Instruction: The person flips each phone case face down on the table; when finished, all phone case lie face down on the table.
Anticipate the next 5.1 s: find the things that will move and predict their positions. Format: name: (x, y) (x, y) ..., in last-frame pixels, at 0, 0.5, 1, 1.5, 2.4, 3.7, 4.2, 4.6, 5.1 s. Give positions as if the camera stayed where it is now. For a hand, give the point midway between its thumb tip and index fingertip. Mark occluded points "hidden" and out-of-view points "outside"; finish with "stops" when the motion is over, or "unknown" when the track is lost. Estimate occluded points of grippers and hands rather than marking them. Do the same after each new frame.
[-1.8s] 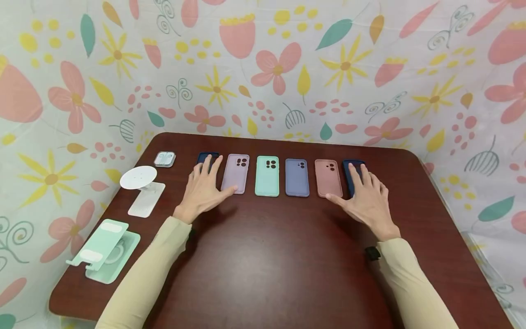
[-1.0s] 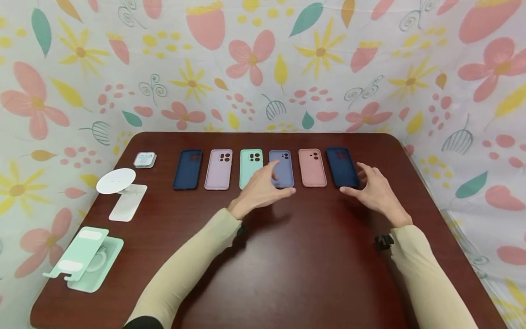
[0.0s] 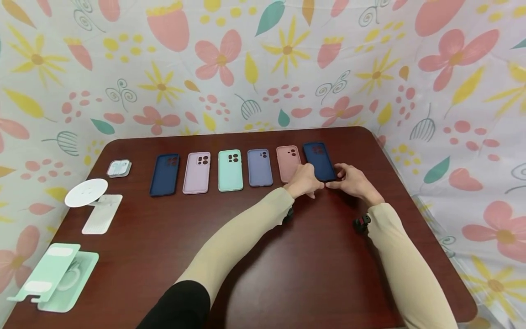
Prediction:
left hand: (328, 185) (327, 185) (326, 186) (336, 180) (338, 171) (330, 168) (332, 172) (333, 181) (327, 173)

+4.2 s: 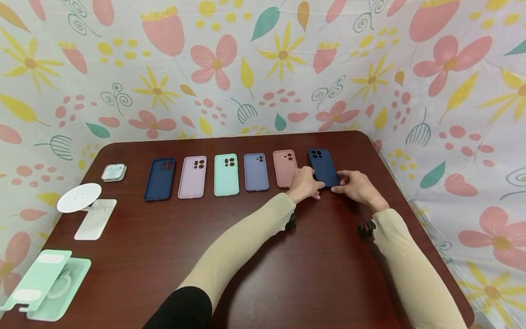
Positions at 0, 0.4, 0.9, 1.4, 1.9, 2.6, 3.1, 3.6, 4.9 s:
pink phone case: (286, 168) (286, 168) (286, 168) (286, 168) (286, 168) (288, 169) (290, 169) (297, 168) (290, 166)
left hand: (328, 176) (329, 185) (323, 177) (295, 176) (290, 187) (291, 187) (295, 189) (300, 187) (297, 169)
right hand: (343, 180) (344, 179) (343, 175) (320, 176) (308, 179) (304, 180) (307, 179) (315, 177) (303, 182)

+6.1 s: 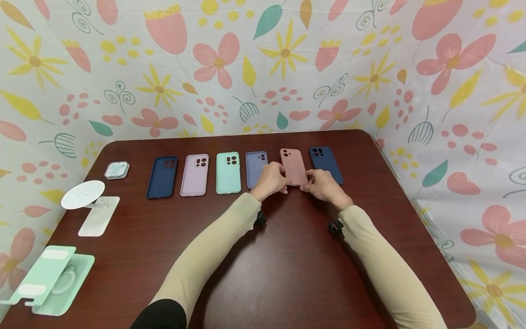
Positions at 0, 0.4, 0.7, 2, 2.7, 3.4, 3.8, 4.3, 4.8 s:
left hand: (297, 177) (298, 185) (297, 186) (260, 185) (263, 185) (264, 184) (269, 182) (271, 178) (276, 178)
right hand: (312, 179) (313, 179) (313, 179) (277, 182) (274, 182) (276, 178) (278, 179) (277, 175) (277, 174)

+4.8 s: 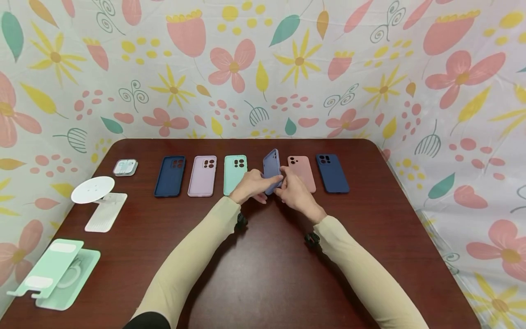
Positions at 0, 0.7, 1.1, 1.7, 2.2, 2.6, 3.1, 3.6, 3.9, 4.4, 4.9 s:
left hand: (284, 182) (276, 174) (271, 172) (267, 175) (269, 178) (271, 180) (272, 183) (272, 186) (272, 186) (255, 178) (236, 180)
right hand: (286, 178) (279, 182) (277, 186) (280, 185) (284, 185) (287, 184) (287, 185) (288, 184) (288, 182) (271, 183) (254, 185)

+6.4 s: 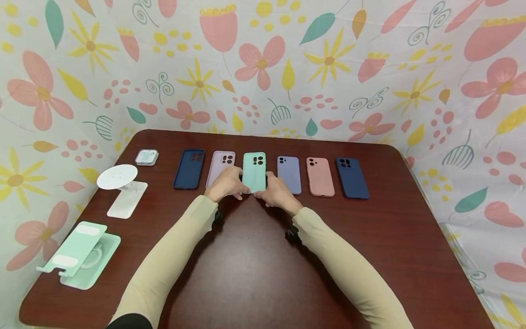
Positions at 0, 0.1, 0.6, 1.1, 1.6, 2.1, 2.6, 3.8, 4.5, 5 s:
left hand: (255, 182) (255, 182) (261, 184) (269, 182) (268, 180) (262, 173) (257, 172) (256, 177) (259, 185) (260, 187)

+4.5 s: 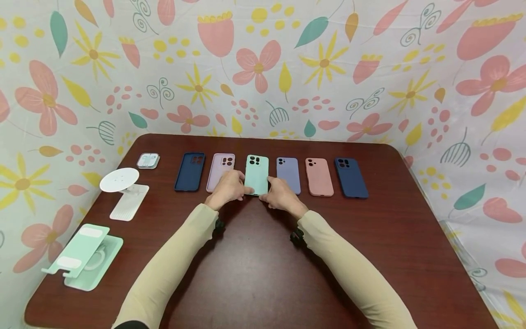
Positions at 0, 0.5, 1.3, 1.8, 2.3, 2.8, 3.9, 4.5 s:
left hand: (259, 187) (259, 188) (249, 181) (223, 181) (220, 183) (221, 187) (223, 183) (226, 185)
right hand: (271, 187) (272, 186) (263, 186) (244, 187) (236, 189) (234, 190) (237, 183) (238, 181)

